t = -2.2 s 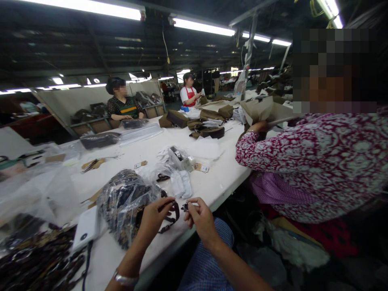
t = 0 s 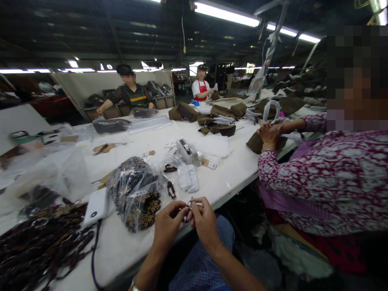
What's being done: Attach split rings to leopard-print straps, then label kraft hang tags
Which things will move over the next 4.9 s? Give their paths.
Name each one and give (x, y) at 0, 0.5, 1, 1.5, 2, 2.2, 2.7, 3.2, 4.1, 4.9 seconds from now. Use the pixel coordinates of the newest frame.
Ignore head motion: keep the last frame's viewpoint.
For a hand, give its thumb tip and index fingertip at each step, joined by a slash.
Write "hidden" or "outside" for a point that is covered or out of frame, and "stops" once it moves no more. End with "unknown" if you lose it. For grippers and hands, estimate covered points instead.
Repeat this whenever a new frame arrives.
dark strap keychain with ring and flower charm: (188, 210) (172, 215) hidden hidden hidden hidden hidden hidden hidden hidden
small white plastic bag of split rings: (187, 178) (187, 178) (187, 178) (187, 178) (187, 178) (187, 178) (187, 178) (187, 178) (190, 180) (188, 190)
bunch of dark braided straps: (170, 168) (170, 168) (170, 168) (170, 168) (170, 176) (171, 179) (171, 186) (168, 190) (168, 188) (165, 201)
left hand: (187, 209)/(186, 207) (165, 209)/(163, 202) (48, 219)/(30, 210) (173, 180)/(175, 175) (182, 167)/(180, 163) unknown
right hand: (193, 201)/(192, 204) (181, 217)/(184, 199) (184, 214)/(182, 203) (186, 214)/(182, 210) (184, 210)/(183, 211) (183, 210)/(183, 211) (184, 208)/(183, 210) (187, 205)/(184, 207) (199, 183)/(195, 182) (193, 190)/(191, 189)

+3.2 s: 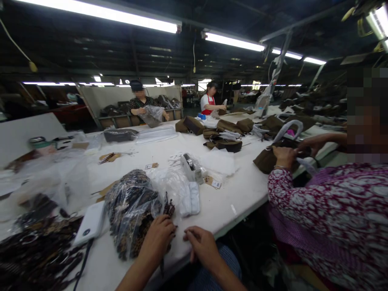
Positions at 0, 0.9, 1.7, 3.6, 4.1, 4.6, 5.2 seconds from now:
small white plastic bag of split rings: (189, 199) (193, 200) (190, 213) (182, 194) (186, 190) (186, 189) (203, 189)
bunch of dark braided straps: (168, 210) (169, 208) (165, 222) stops
left hand: (173, 234)/(178, 233) (180, 233)/(185, 225) (188, 209)/(188, 207) unknown
right hand: (188, 232)/(184, 233) (202, 206)/(198, 203) (195, 214)/(193, 212) (189, 170)/(189, 171) (180, 166)/(180, 167) (178, 163)/(178, 166) (218, 162)/(214, 163)

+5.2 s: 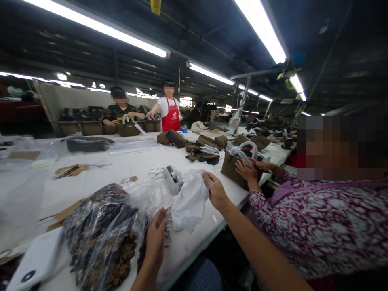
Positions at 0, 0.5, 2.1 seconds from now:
left hand: (168, 219)/(164, 209) (172, 227)/(172, 220) outside/(118, 276)
right hand: (203, 174)/(199, 175) (266, 286)/(263, 283) (192, 214)/(189, 212)

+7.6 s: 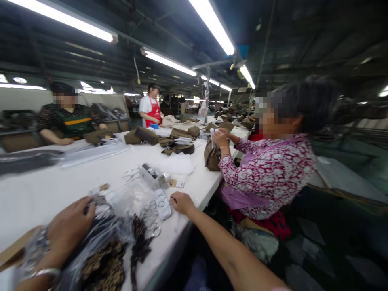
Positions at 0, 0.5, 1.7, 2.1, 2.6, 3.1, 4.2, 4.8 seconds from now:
silver split ring: (172, 201) (173, 199) (137, 274) (155, 265) (163, 247) (168, 240) (170, 245) (173, 258)
dark braided strap: hidden hidden (135, 260) (145, 260) (143, 254) (161, 255) (170, 258) (170, 269)
left hand: (94, 204)/(94, 201) (86, 199)/(83, 193) (131, 252)/(132, 252) (143, 250)/(147, 251) (139, 247)/(141, 251) (159, 251)/(160, 251) (165, 252)/(167, 253) (167, 257)/(168, 261)
right hand: (169, 202)/(171, 201) (175, 197)/(173, 197) (140, 266)/(138, 271) (156, 265)/(152, 272) (165, 240)/(166, 248) (170, 232)/(165, 237) (172, 238)/(171, 245) (173, 246)/(174, 257)

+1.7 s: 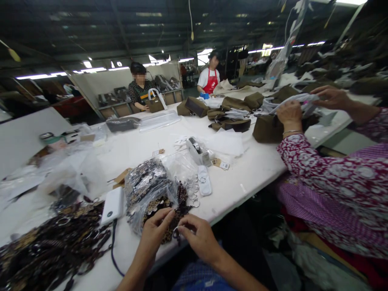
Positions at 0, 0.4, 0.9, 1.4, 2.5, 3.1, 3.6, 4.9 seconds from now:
silver split ring: (177, 232) (191, 233) (200, 224) (205, 220) (206, 226) (208, 238) (207, 233) (207, 231)
dark braided strap: (176, 220) (183, 226) (183, 220) (197, 229) (204, 237) (203, 246) (217, 233) hidden
left hand: (174, 213)/(175, 212) (183, 218)/(187, 218) (179, 214)/(181, 216) (195, 226)/(197, 224) (201, 230)/(203, 230) (202, 234)/(202, 237) (193, 210)/(192, 206) (172, 213)/(175, 214)
right hand: (180, 228)/(178, 231) (192, 233)/(189, 238) (202, 220)/(202, 225) (207, 215)/(203, 214) (209, 222)/(207, 226) (209, 228)/(208, 236) (209, 228)/(205, 215) (210, 227)/(204, 220)

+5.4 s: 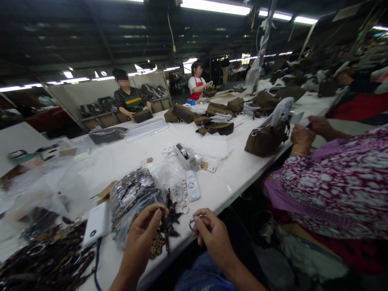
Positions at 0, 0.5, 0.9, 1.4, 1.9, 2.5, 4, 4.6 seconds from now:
silver split ring: (193, 224) (195, 235) (189, 248) (39, 248) hidden hidden hidden hidden
dark braided strap: hidden hidden (189, 255) (76, 254) hidden hidden hidden hidden
leopard-print flower charm: (161, 217) (187, 240) (184, 256) (49, 268) hidden hidden hidden hidden
silver split ring: hidden hidden hidden hidden hidden (185, 208) (184, 228) (185, 237)
left hand: (167, 213)/(170, 213) (189, 236)/(191, 236) (187, 245)/(188, 240) (36, 258)/(34, 247) (161, 244)/(165, 241) (169, 240)/(174, 235) (174, 226)/(178, 227) (159, 256)/(163, 242)
right hand: (196, 217)/(193, 219) (193, 225)/(195, 232) (189, 242)/(189, 245) (185, 244)/(183, 224) (189, 221)/(183, 217) (187, 210)/(186, 209) (184, 223)/(185, 225) (185, 230)/(186, 235)

